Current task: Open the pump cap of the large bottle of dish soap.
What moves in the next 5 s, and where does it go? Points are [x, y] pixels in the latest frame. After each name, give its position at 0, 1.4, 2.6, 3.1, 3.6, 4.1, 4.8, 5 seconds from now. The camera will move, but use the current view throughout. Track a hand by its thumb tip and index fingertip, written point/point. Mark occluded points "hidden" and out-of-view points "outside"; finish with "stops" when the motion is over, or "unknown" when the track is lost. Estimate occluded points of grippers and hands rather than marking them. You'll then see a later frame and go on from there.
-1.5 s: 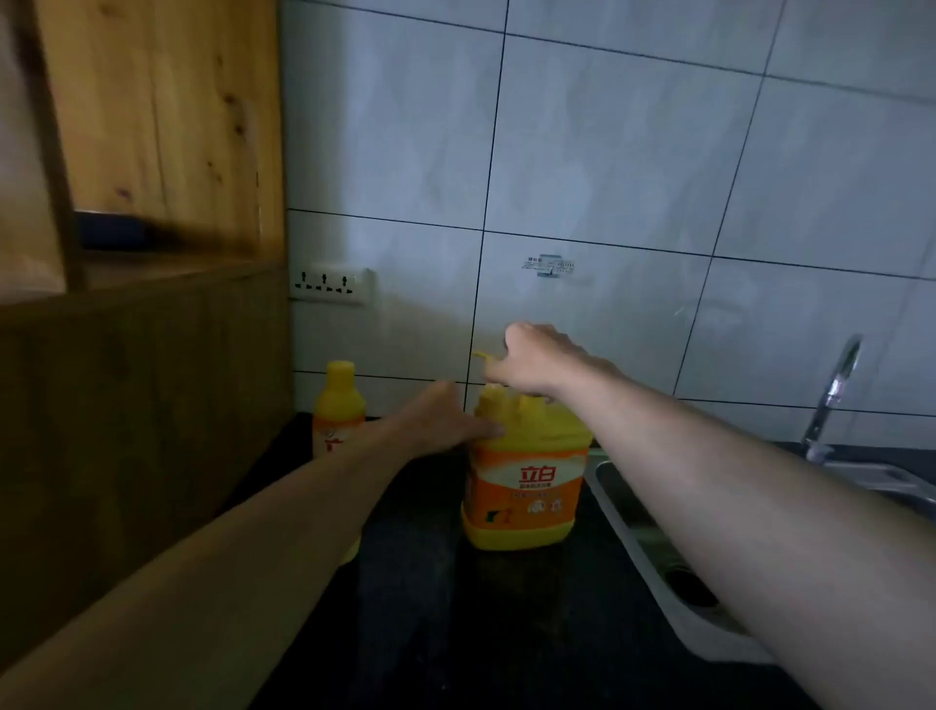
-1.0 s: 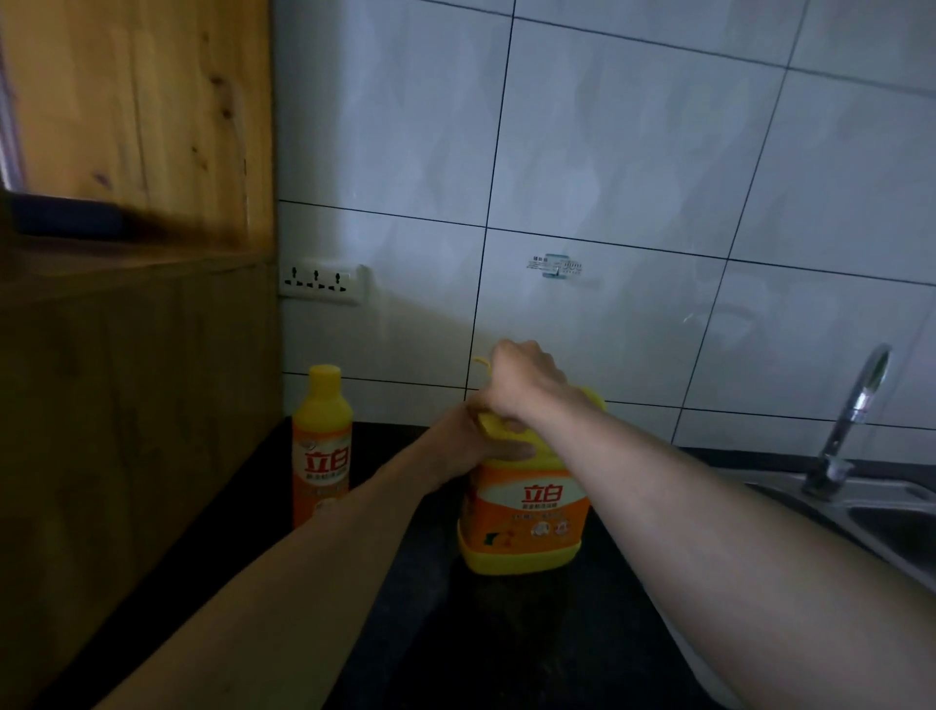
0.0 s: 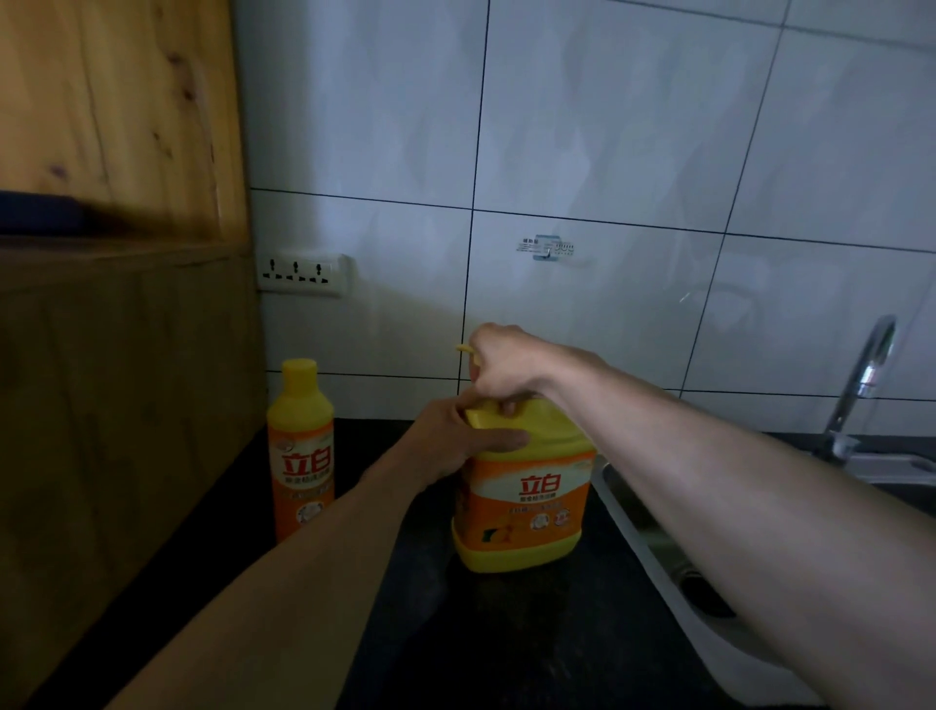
large yellow dish soap jug: [525, 482] [527, 489] [525, 490] [524, 488] [527, 482] [477, 482] [465, 484] [467, 484]
yellow pump cap with white tube: [474, 360] hidden hidden hidden [494, 384] [477, 332] [498, 279] [511, 248]
left hand: [524, 439]/[513, 406] [531, 455]/[518, 418] [536, 457]/[512, 419] [534, 456]/[513, 412] [543, 460]/[507, 422] [502, 439]/[446, 425] [486, 445]/[425, 422] [488, 446]/[427, 423]
right hand: [466, 393]/[479, 384] [473, 384]/[499, 384] [466, 393]/[499, 379] [446, 398]/[493, 364] [488, 386]/[481, 366] [474, 319]/[464, 259] [496, 243]/[505, 175] [512, 202]/[525, 129]

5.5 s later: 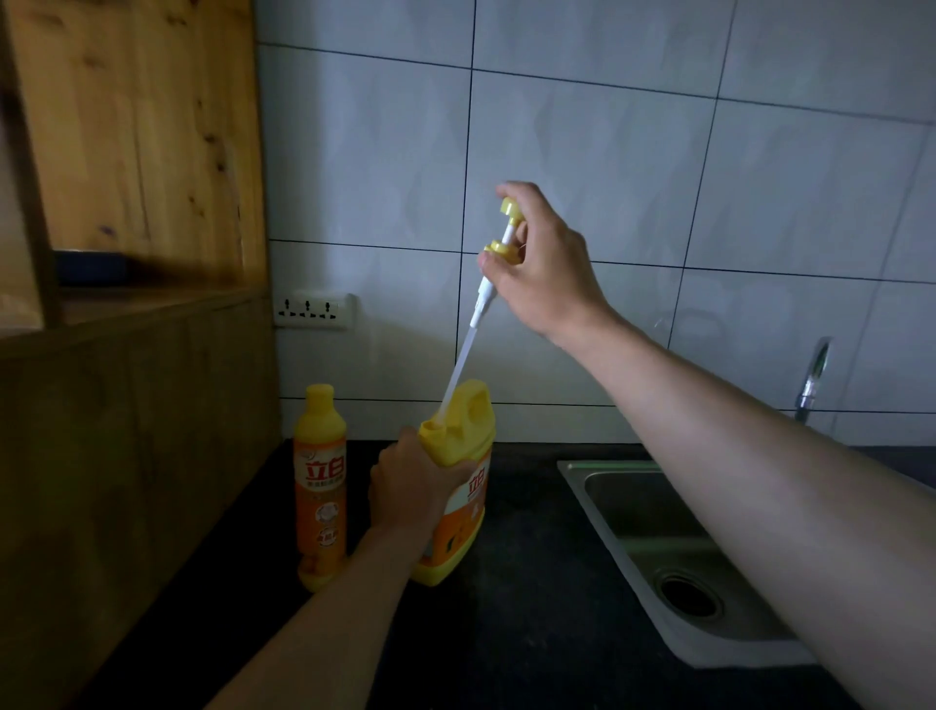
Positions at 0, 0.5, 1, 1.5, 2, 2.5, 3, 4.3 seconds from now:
yellow pump cap with white tube: [488, 284] [491, 274] [503, 281] [498, 303] [507, 293] [547, 274] [563, 406] [544, 571]
left hand: [477, 455]/[428, 437] [481, 457]/[428, 439] [486, 459]/[430, 437] [491, 463]/[434, 440] [496, 467]/[441, 444] [479, 459]/[423, 442] [476, 473]/[420, 448] [477, 474]/[417, 446]
right hand: [486, 248]/[495, 191] [484, 238]/[493, 179] [497, 245]/[506, 186] [489, 267]/[498, 209] [498, 259]/[507, 199] [547, 228]/[579, 178] [557, 395]/[592, 400] [548, 553]/[561, 574]

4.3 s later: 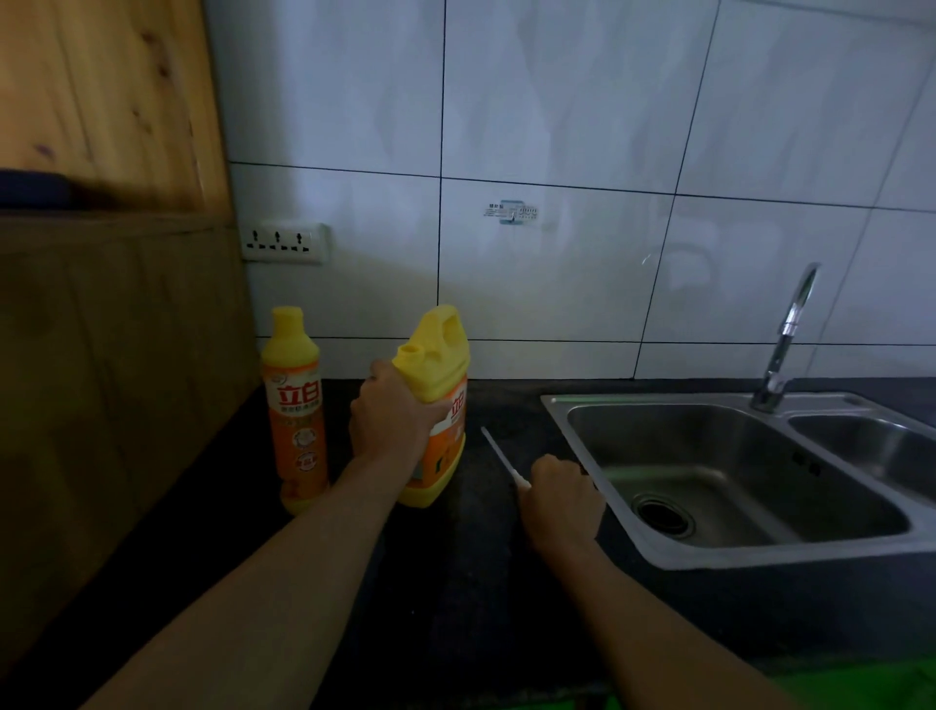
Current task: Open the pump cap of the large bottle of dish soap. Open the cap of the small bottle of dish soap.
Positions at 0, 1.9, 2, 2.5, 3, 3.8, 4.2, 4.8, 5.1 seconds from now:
large yellow dish soap jug: [436, 410] [412, 425] stops
slim yellow and orange dish soap bottle: [295, 413] [290, 426] [296, 424] [314, 435] [334, 448] [356, 455] [349, 449] [363, 430] [376, 438]
small yellow screw cap: [288, 319] hidden hidden hidden [331, 330] [361, 301] [378, 286] [429, 460] [449, 529]
left hand: [457, 398]/[395, 372] [324, 355]/[254, 332] [306, 361]/[263, 348] unknown
right hand: [528, 473]/[540, 490] [267, 305]/[284, 301] [261, 310]/[280, 307] [315, 316]/[320, 308] [299, 344]/[328, 331] [353, 337]/[400, 342] [352, 301]/[351, 298] [445, 505]/[448, 471] [451, 544]/[447, 519]

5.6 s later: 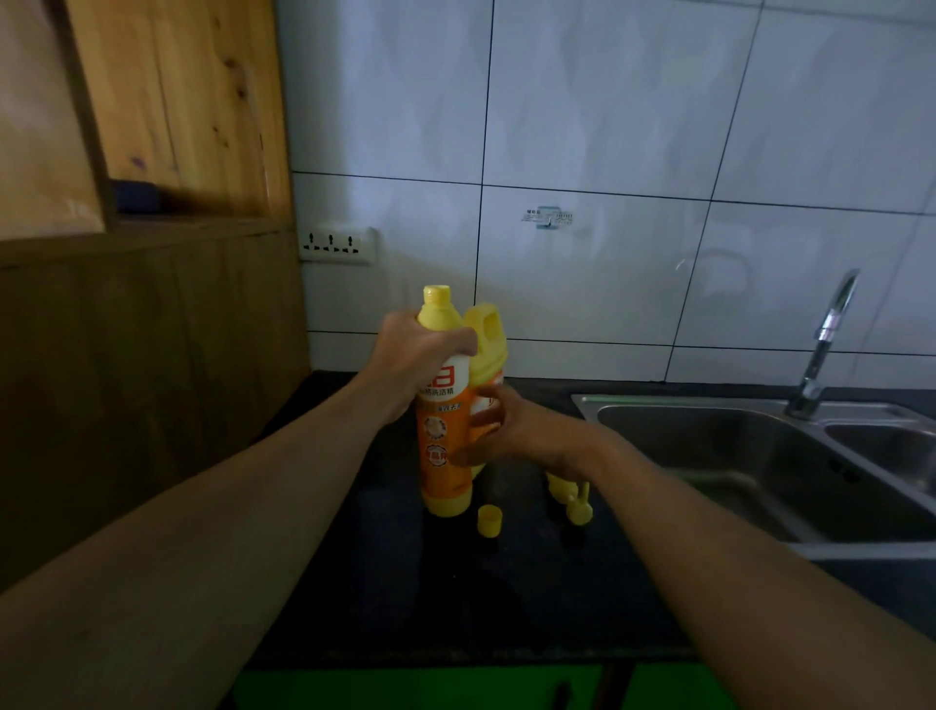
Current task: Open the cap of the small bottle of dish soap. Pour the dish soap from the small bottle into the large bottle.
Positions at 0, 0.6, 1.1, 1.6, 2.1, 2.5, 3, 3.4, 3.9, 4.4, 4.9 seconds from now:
large yellow dish soap jug: [486, 378] [486, 378] [472, 390] [483, 392] [479, 387] [458, 378] [454, 372] [450, 375] [445, 374] stops
slim yellow and orange dish soap bottle: [443, 404] [511, 376] [534, 376] [531, 374] [530, 373] [533, 380] [547, 392] [561, 392] [570, 383] [575, 377] [577, 372]
left hand: [477, 345]/[458, 336] [469, 302]/[456, 316] [499, 381]/[460, 348] [481, 391]/[454, 326] [494, 393]/[470, 329] [472, 389]/[443, 317] [473, 395]/[445, 317] [476, 400]/[450, 322] [477, 398]/[449, 321] stops
right hand: [452, 461]/[463, 393] [483, 382]/[491, 356] [496, 375]/[516, 349] [498, 372]/[519, 346] [497, 373]/[520, 346] [504, 395]/[521, 356] [529, 420]/[535, 364] [538, 421]/[539, 368] [550, 414]/[545, 362] [556, 410]/[547, 359] [557, 407]/[549, 357]

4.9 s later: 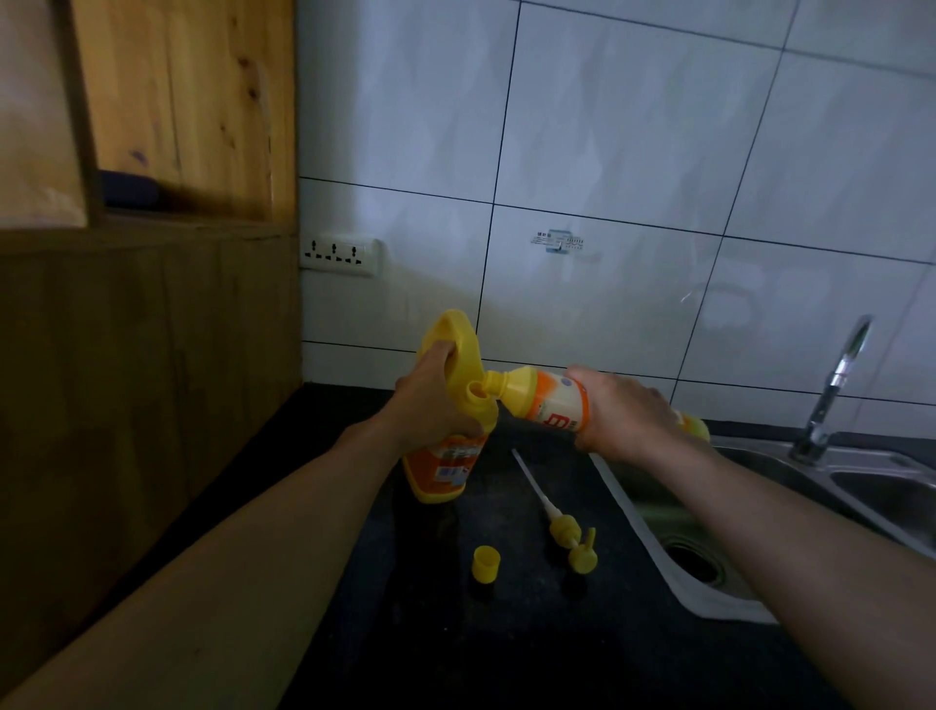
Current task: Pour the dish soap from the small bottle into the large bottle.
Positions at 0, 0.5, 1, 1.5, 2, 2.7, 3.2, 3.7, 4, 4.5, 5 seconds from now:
slim yellow and orange dish soap bottle: [589, 407] [589, 403] [593, 394] [597, 393] [597, 391] [599, 387] [601, 384] [602, 378] stops
right hand: [566, 444]/[559, 389] [567, 440]/[558, 387] [572, 430]/[563, 382] [574, 427]/[565, 378] [573, 425]/[563, 377] [577, 417]/[567, 373] [577, 416]/[567, 372] [577, 408]/[567, 367] stops

